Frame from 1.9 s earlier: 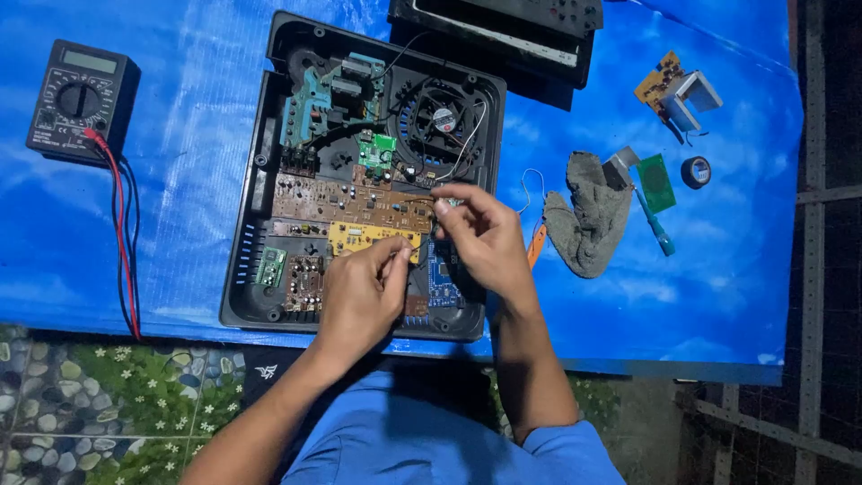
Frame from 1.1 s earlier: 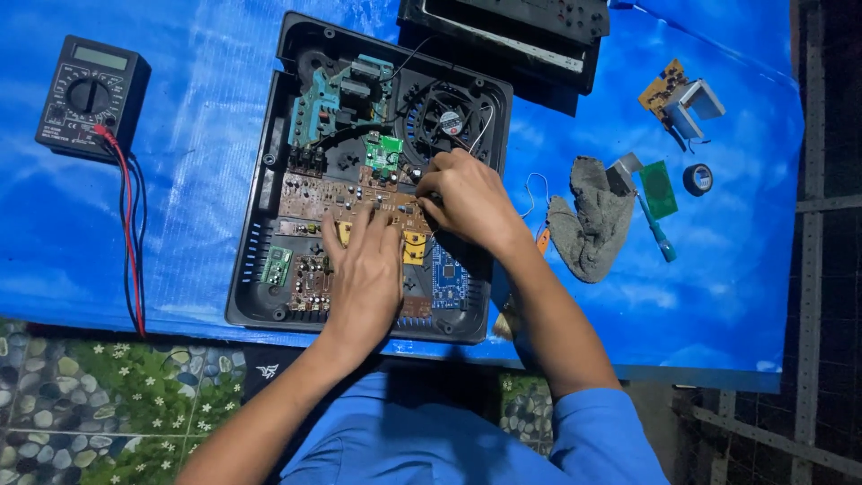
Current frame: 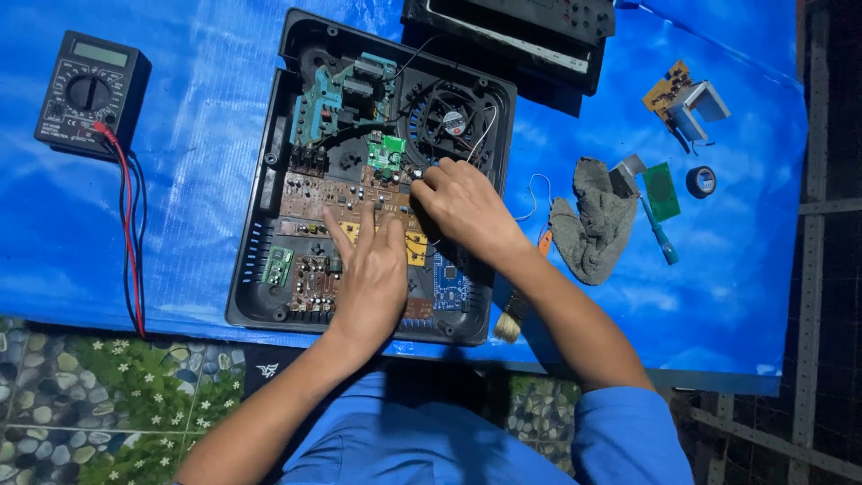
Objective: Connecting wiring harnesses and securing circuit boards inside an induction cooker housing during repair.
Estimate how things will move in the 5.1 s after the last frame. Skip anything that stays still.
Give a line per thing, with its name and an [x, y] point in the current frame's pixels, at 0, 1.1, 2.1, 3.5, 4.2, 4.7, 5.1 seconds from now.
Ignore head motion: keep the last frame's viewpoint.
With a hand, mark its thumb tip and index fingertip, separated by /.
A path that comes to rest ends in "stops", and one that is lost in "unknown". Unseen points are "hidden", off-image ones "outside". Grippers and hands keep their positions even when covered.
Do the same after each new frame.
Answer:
thin black wire: [424, 242] [420, 236] [426, 229] hidden hidden hidden [426, 185]
left hand: [384, 244]/[396, 237] [384, 238]/[393, 236] [391, 244]/[396, 218] [391, 242]/[398, 222] [396, 245]/[397, 234] [335, 235]/[335, 208] [332, 223]/[326, 198]
right hand: [419, 191]/[423, 188] [424, 207]/[416, 192] [418, 194]/[422, 191] [416, 226]/[416, 218] [422, 233]/[419, 228] [427, 223]/[425, 216] [424, 226]/[419, 216]

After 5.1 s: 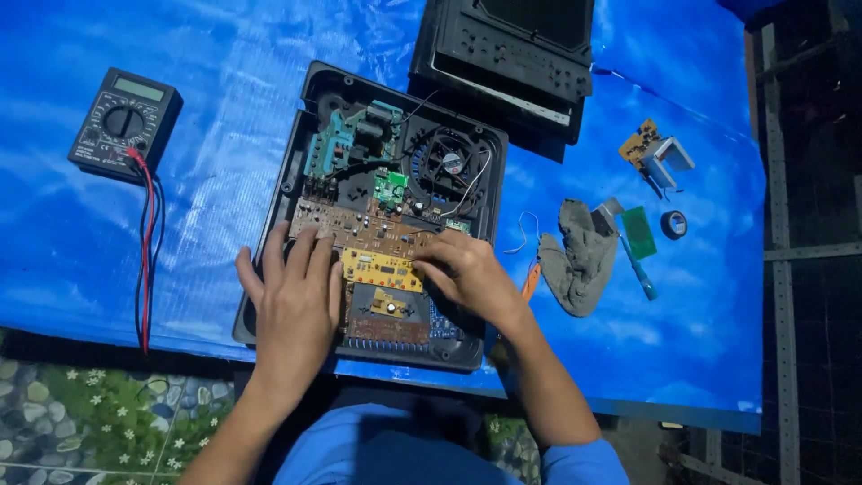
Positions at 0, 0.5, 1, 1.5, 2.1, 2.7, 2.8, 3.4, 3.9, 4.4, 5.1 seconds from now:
left hand: [337, 262]/[332, 239] [338, 297]/[365, 268] [332, 294]/[362, 266] [340, 291]/[364, 268] [340, 290]/[363, 270] [340, 290]/[364, 269] [341, 290]/[363, 268] [340, 292]/[364, 269] [348, 291]/[364, 268] [412, 272]/[411, 251] [405, 267]/[413, 245]

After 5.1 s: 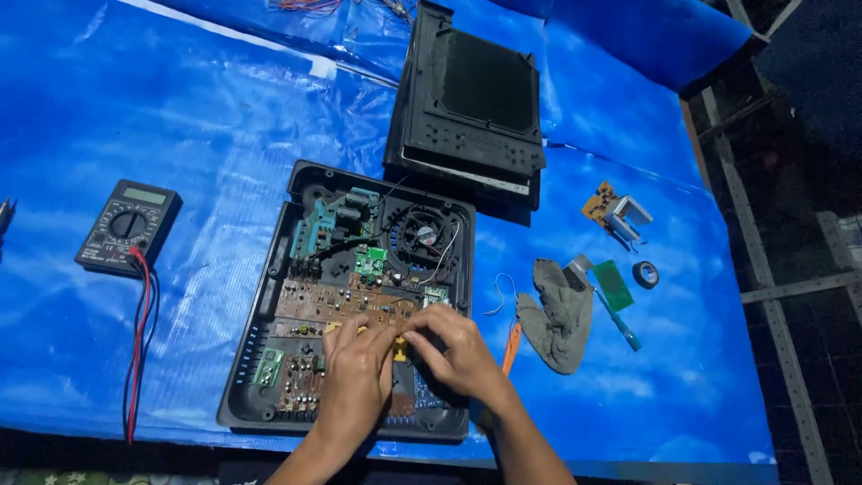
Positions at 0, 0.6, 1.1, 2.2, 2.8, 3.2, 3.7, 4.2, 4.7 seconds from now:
left hand: [393, 349]/[399, 327] [384, 359]/[393, 336] [382, 355]/[387, 338] [360, 348]/[352, 334] [355, 353]/[354, 352] stops

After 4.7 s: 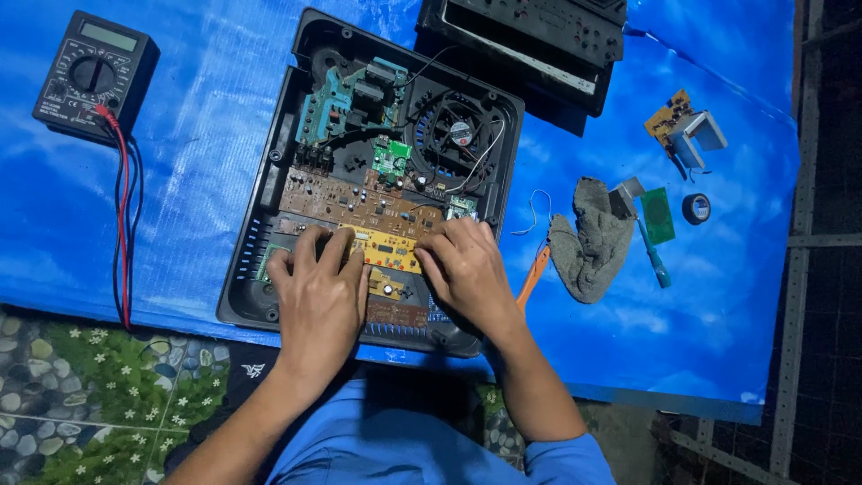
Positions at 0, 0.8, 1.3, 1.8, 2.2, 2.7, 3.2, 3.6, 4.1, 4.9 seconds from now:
left hand: [363, 263]/[362, 257] [361, 265]/[362, 259] [363, 265]/[362, 258] [362, 264]/[361, 257] [362, 264]/[363, 258] [362, 265]/[361, 259] [363, 265]/[362, 253] [342, 254]/[343, 234] [291, 264]/[298, 256] [369, 287]/[381, 264]
right hand: [419, 248]/[419, 245] [417, 253]/[417, 249] [417, 255]/[418, 251] [417, 255]/[419, 251] [415, 255]/[419, 251] [415, 255]/[419, 251] [412, 257]/[415, 241] [503, 224]/[505, 210] [613, 251]/[626, 236] [557, 223]/[556, 215]

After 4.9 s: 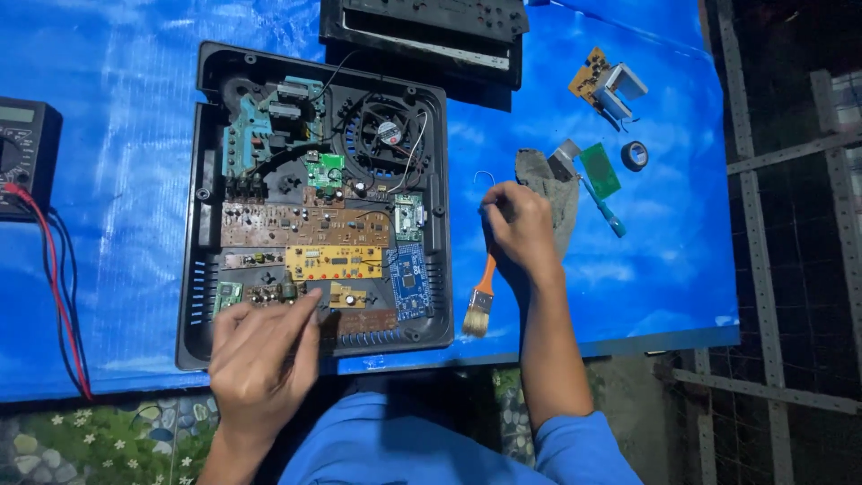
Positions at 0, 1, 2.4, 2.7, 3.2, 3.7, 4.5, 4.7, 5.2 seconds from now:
short yellow wire: hidden [395, 309] [350, 304] [384, 316] [362, 314] [379, 295] [352, 317] [373, 313] [364, 301]
left hand: [309, 315]/[314, 291] [389, 329]/[396, 321] [338, 313]/[337, 310] [369, 333]/[379, 318] [345, 316]/[349, 301] [340, 306]/[348, 300] [354, 332]/[341, 294] [362, 336]/[362, 321] [339, 318]/[329, 269]
right hand: [491, 208]/[488, 202] [411, 314]/[403, 307] [463, 298]/[460, 292] [372, 357]/[350, 332] [371, 330]/[369, 322] [403, 299]/[397, 292] [369, 319]/[363, 303] [393, 292]/[393, 265] [381, 292]/[370, 269]

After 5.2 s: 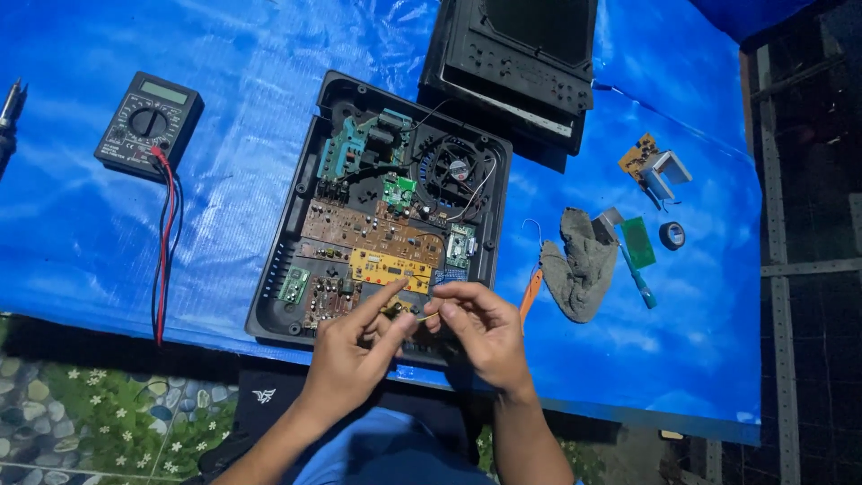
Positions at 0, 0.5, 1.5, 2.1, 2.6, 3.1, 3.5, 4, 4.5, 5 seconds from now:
short white wire: [538, 223] [538, 223] [538, 223] [520, 223] [433, 301] [423, 318] [429, 326] [436, 336] [431, 347] [428, 345]
short yellow wire: [423, 318] [428, 305] [545, 187] stops
left hand: [407, 325]/[406, 281] [408, 321]/[418, 300] [346, 297]/[352, 285] [365, 299]/[368, 276] [426, 318]/[428, 302] [403, 318]/[412, 302] [417, 337]/[423, 324] [411, 343]/[416, 332] stops
right hand: [445, 312]/[438, 289] [444, 311]/[441, 295] [540, 241]/[551, 233] [535, 232]/[535, 226] [444, 308]/[447, 299] [442, 332]/[437, 325] [431, 339]/[428, 323] [454, 344]/[455, 338] [443, 370]/[445, 365] [442, 367]/[442, 361]

